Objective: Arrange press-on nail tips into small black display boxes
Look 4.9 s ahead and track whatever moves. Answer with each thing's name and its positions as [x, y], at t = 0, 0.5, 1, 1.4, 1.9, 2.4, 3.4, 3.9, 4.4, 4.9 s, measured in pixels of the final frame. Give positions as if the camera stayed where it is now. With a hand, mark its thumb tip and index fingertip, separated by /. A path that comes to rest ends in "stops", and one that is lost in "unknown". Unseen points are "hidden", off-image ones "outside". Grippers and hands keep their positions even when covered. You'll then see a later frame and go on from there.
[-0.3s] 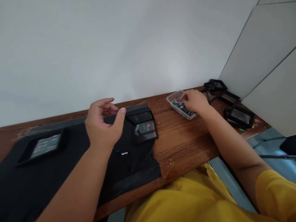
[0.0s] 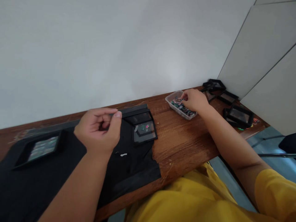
small press-on nail tip: hidden hidden hidden hidden [180, 101] [171, 90] [145, 126] [144, 125] [143, 126] hidden
left hand: [119, 111]/[116, 112] [150, 129]/[153, 128] [146, 128]/[149, 125] [145, 128]/[149, 126] [143, 128]/[145, 125] [141, 126]/[142, 124] [115, 107]/[121, 111] [120, 108]/[124, 114] stops
right hand: [183, 102]/[180, 100] [181, 103]/[179, 100] [182, 102]/[180, 100] [180, 102]/[177, 100] [182, 104]/[180, 104] [170, 90]/[169, 89] [148, 127]/[144, 127] [148, 127]/[143, 123] [147, 130]/[143, 124] [147, 127]/[141, 128]

